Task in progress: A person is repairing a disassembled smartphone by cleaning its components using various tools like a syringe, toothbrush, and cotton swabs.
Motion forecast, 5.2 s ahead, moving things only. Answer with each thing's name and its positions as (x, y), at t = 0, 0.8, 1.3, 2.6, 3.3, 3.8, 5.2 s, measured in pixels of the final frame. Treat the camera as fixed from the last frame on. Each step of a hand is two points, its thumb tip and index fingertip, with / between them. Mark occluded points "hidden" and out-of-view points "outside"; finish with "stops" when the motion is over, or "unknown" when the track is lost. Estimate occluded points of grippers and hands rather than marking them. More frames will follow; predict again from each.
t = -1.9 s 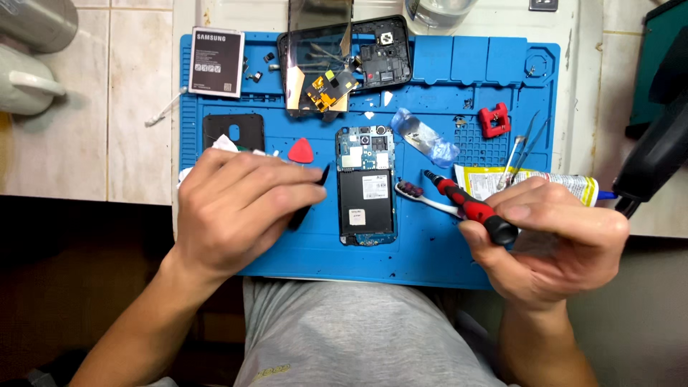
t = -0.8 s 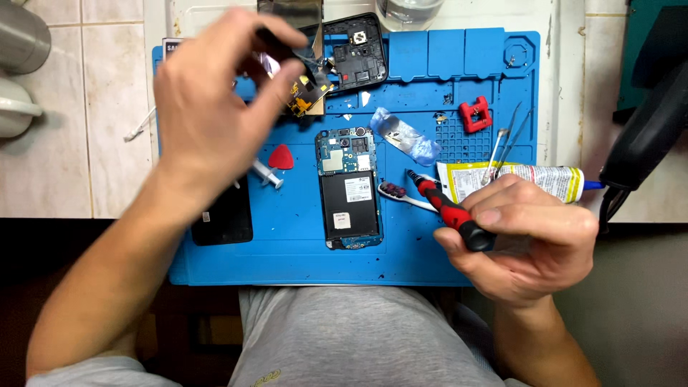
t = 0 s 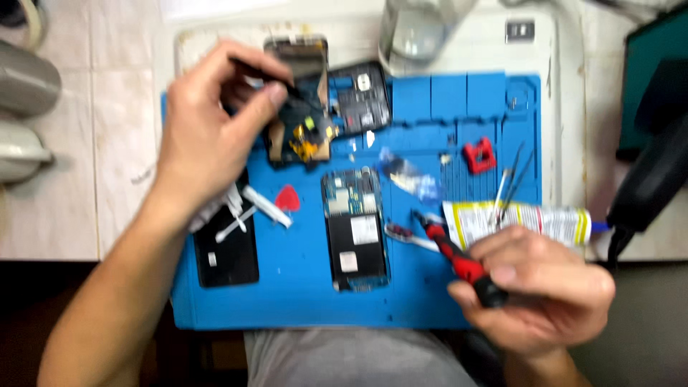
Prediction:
black curved tweezers: (269, 81) (283, 92) (270, 87) (242, 210) (224, 241) (232, 254) (223, 233)
red and black screwdriver: (457, 258) (453, 246) (457, 251) (450, 231) (426, 205) (413, 195) (407, 197)
black and orange flex cable: (308, 133) (309, 138) (331, 150) (318, 251) (302, 268) (304, 275) (289, 271)
left hand: (284, 89)/(283, 76) (287, 95)/(291, 89) (278, 91)/(277, 84) (257, 209)/(253, 205) (237, 239)/(232, 233) (246, 253)/(239, 248) (231, 236)/(236, 227)
right hand: (454, 285)/(499, 271) (463, 292)/(499, 270) (458, 285)/(509, 262) (484, 256)/(535, 250) (457, 233)/(481, 242) (436, 239)/(461, 231) (387, 274)/(398, 264)

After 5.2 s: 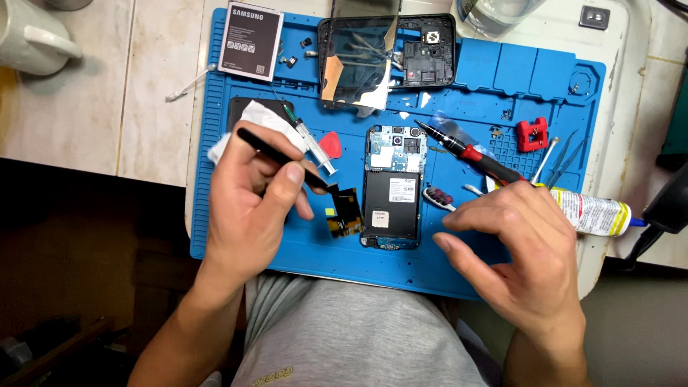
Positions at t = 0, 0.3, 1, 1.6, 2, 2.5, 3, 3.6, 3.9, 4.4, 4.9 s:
black curved tweezers: (284, 160) (315, 177) (291, 167) (295, 169) (303, 166) (309, 173) (325, 179) (334, 183) (323, 176) (318, 180) (323, 176)
black and orange flex cable: (343, 212) (343, 217) (338, 206) (338, 206) (338, 206) (349, 217) (354, 225) stops
syringe with green needle hub: (308, 139) (308, 139) (308, 139) (308, 139) (308, 139) (308, 139) (308, 139) (308, 139) (338, 126) (343, 119) (343, 119)
left hand: (296, 162)/(294, 158) (324, 186)/(318, 174) (298, 172)/(290, 162) (300, 172)/(300, 160) (310, 170)/(306, 159) (316, 177)/(310, 164) (330, 185)/(328, 175) (338, 187)/(336, 177) (331, 178)/(325, 171) (324, 184)/(317, 175) (330, 178)/(324, 169)
right hand: (437, 234)/(451, 224) (420, 237)/(435, 230) (428, 231)/(441, 221) (425, 234)/(437, 224) (425, 229)/(437, 222) (427, 228)/(440, 219) stops

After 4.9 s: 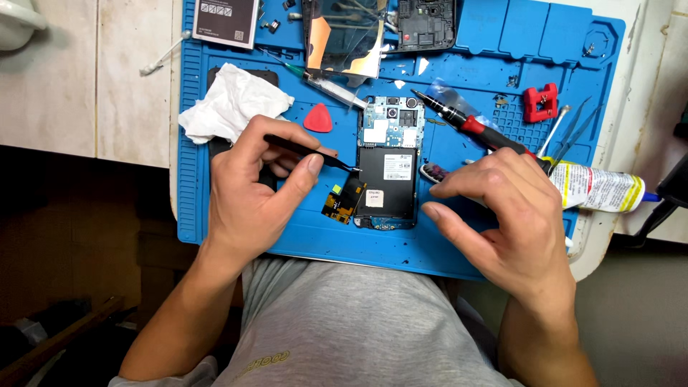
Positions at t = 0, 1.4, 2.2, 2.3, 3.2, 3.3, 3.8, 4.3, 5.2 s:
black curved tweezers: (310, 153) (302, 142) (292, 150) (292, 151) (290, 152) (292, 152) (294, 152) (319, 166) (366, 177)
black and orange flex cable: (345, 200) (344, 205) (333, 210) (334, 214) (330, 211) (333, 213) (337, 212) (365, 233) (396, 269)
syringe with green needle hub: (333, 89) (333, 89) (333, 89) (333, 89) (339, 97) (364, 96) (424, 132) (433, 148) (428, 157)
transparent phone screen panel with copper foil: (345, 26) (345, 26) (345, 26) (345, 26) (345, 26) (346, 13) outside stops
left hand: (318, 155)/(311, 145) (311, 143)/(298, 134) (300, 151)/(290, 140) (300, 152)/(289, 141) (298, 153)/(288, 144) (300, 154)/(290, 143) (305, 154)/(292, 143) (328, 170)/(314, 155) (374, 178)/(367, 166)
right hand: (426, 202)/(440, 192) (427, 203)/(441, 194) (404, 198)/(418, 187) (400, 193)/(414, 175) (366, 121)/(391, 108) (396, 123)/(416, 107) (447, 147)/(474, 131) (440, 163)/(473, 164) (407, 203)/(402, 197)

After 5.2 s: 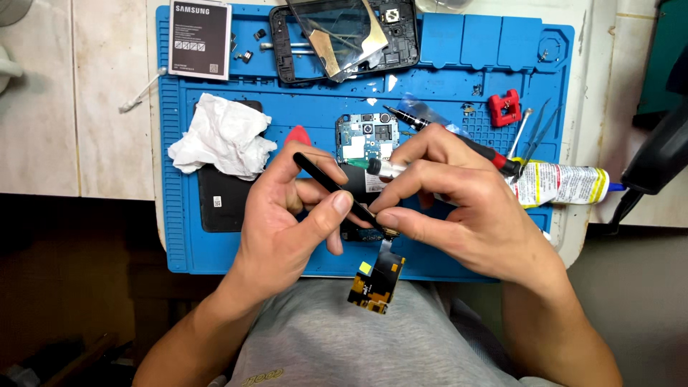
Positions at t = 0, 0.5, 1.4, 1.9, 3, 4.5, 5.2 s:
black curved tweezers: (340, 195) (339, 195) (351, 196) (343, 193) (310, 172) stops
black and orange flex cable: (377, 281) (375, 278) (394, 268) (387, 261) (361, 242) stops
syringe with green needle hub: (396, 171) (412, 148) (395, 168) (458, 134) (504, 141) (475, 178) (476, 179)
left hand: (347, 195)/(341, 184) (347, 195)/(341, 182) (358, 200)/(347, 181) (349, 194)/(338, 184) (321, 169)/(307, 161) (323, 164)/(304, 153) (321, 165)/(303, 152)
right hand: (381, 216)/(377, 210) (414, 189)/(417, 194) (389, 211)/(393, 209) (459, 153)/(458, 176) (485, 183)/(503, 161) (500, 167)/(518, 160) (496, 168)/(518, 161)

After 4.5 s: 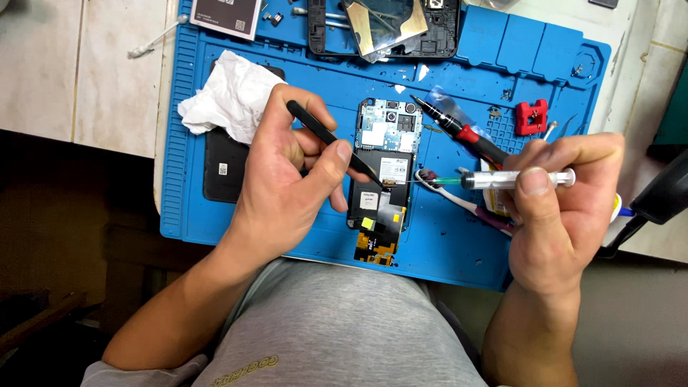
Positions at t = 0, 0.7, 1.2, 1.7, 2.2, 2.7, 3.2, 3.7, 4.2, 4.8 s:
black curved tweezers: (335, 144) (334, 144) (295, 143) (285, 145) (325, 147) (329, 146) (330, 146) (338, 150) stops
black and orange flex cable: (380, 234) (379, 233) (352, 228) (342, 226) (374, 232) (377, 229) (379, 228) (382, 237) (385, 240) (380, 241)
syringe with green needle hub: (505, 180) (506, 181) (436, 144) (341, 167) stops
purple and white toothbrush: (480, 213) (480, 213) (480, 213) (480, 213) (486, 212) (485, 210) (640, 186) (478, 215) (465, 213) (479, 207)
left hand: (350, 142)/(331, 128) (348, 143)/(330, 127) (309, 140)/(285, 127) (297, 141)/(274, 129) (339, 146)/(318, 132) (343, 143)/(320, 128) (344, 142)/(323, 129) (349, 149)/(329, 131) (354, 154)/(335, 135) (354, 156)/(332, 136)
right hand: (533, 173)/(550, 168) (528, 173)/(549, 169) (431, 204)/(442, 171) (376, 213)/(358, 188) (459, 210)/(473, 196) (456, 201)/(467, 200) (614, 209)/(614, 192) (469, 207)/(471, 207) (461, 203)/(458, 209) (474, 196)/(473, 202)

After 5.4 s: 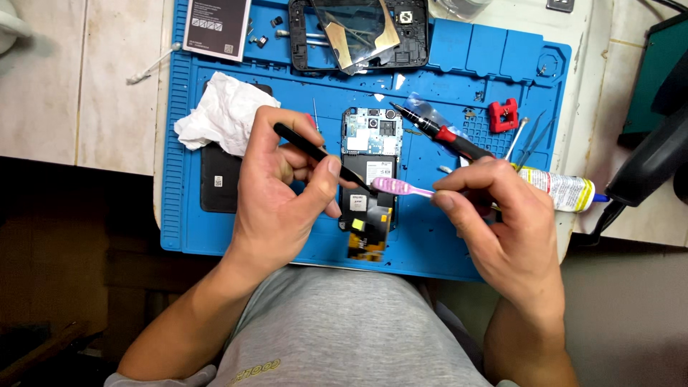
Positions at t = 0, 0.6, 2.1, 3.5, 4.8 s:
black and orange flex cable: (369, 231) (370, 231) (385, 244) (376, 237) (388, 236)
purple and white toothbrush: (446, 197) (466, 194) (440, 213) (457, 203) (467, 196)
right hand: (441, 192)/(443, 193) (447, 197)/(445, 182) (410, 216)/(415, 230) (445, 202)/(449, 206) (459, 199)/(454, 194)

